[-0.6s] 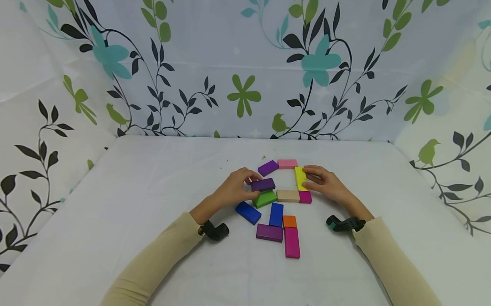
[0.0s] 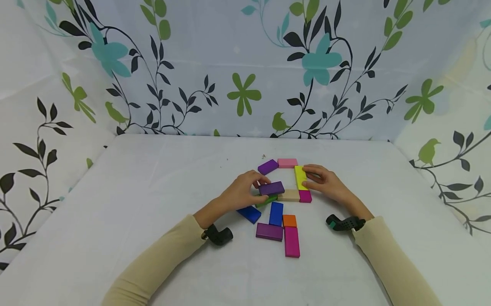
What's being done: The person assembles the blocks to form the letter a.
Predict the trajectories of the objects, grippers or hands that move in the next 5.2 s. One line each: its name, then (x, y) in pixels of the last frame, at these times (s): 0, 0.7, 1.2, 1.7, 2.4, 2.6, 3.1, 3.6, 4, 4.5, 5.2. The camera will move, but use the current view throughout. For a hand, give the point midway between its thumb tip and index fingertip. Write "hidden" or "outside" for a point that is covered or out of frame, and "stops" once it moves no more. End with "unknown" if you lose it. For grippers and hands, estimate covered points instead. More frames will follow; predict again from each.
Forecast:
dark purple rectangular block: (272, 189) (286, 198) (300, 202) (305, 210) (308, 213) (308, 215) (308, 216) (307, 216) (310, 215) stops
left hand: (264, 190) (279, 200) (292, 204) (297, 212) (301, 215) (300, 218) (299, 219) (300, 219) (301, 217) (305, 217) (298, 213)

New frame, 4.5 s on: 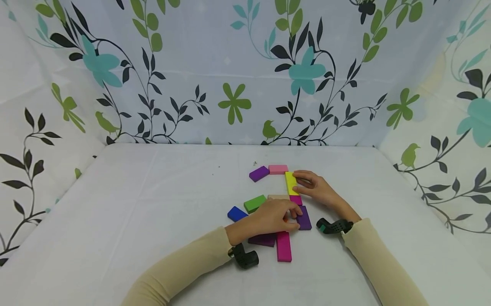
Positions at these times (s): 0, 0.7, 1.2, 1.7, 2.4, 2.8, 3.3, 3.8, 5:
blue rectangular block: (268, 220) (268, 220) (268, 220) (267, 217) (264, 223) (261, 226) (255, 228) (249, 229) (239, 222)
blue rectangular block: (237, 213) (237, 213) (237, 213) hidden hidden hidden hidden hidden (228, 222)
plum purple rectangular block: (262, 240) (262, 240) (262, 240) (262, 240) (261, 243) (260, 246) (258, 250) stops
left hand: (295, 220) (288, 216) (277, 215) (270, 218) (267, 225) (264, 227) (258, 231) (252, 231) (242, 223)

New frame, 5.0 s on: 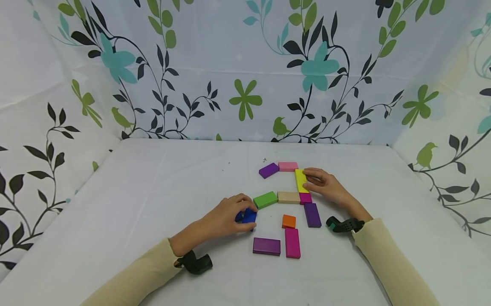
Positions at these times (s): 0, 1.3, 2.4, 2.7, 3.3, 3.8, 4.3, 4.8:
blue rectangular block: (239, 217) (233, 201) stops
plum purple rectangular block: (267, 247) (268, 242) (264, 236) (265, 236) (265, 234) (272, 237) stops
left hand: (252, 219) (258, 241) (256, 236) (257, 235) (265, 231) (278, 238) (290, 241) (294, 244)

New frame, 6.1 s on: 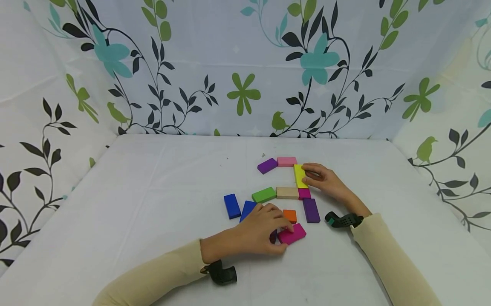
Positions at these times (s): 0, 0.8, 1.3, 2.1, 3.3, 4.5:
left hand: (284, 239) (284, 240) (283, 241) (263, 221) (239, 209) (235, 208)

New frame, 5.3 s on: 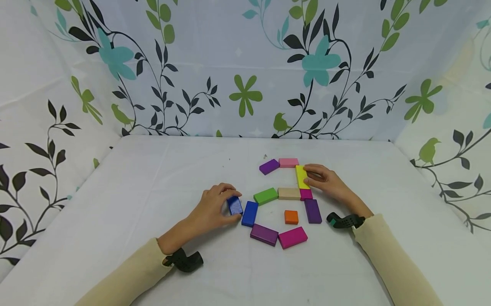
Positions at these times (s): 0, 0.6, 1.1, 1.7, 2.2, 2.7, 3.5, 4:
blue rectangular block: (235, 206) (239, 204) (250, 207) (263, 212) (275, 217) (287, 227) (306, 238) (316, 247)
left hand: (237, 206) (241, 204) (252, 207) (265, 213) (276, 219) (289, 228) (308, 240) (319, 249)

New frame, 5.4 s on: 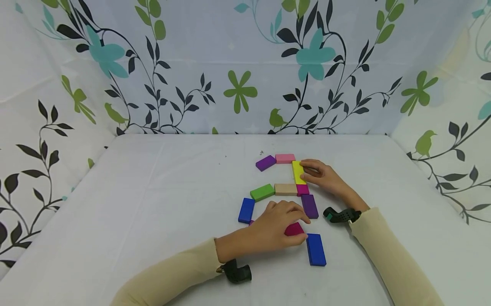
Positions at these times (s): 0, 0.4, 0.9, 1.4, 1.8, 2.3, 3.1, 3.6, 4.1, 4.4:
blue rectangular block: (316, 250) (316, 250) (316, 250) (316, 250) (316, 250) (316, 250) (317, 251) (320, 255) (320, 256) (325, 256)
small orange square block: (288, 212) (288, 212) (289, 212) (300, 217) (304, 222) (304, 224) (309, 227) (312, 230) (312, 236) (312, 236)
left hand: (303, 230) (291, 215) (286, 210) (295, 215) (298, 221) (299, 229) (301, 233) (304, 236) (314, 245) (317, 247)

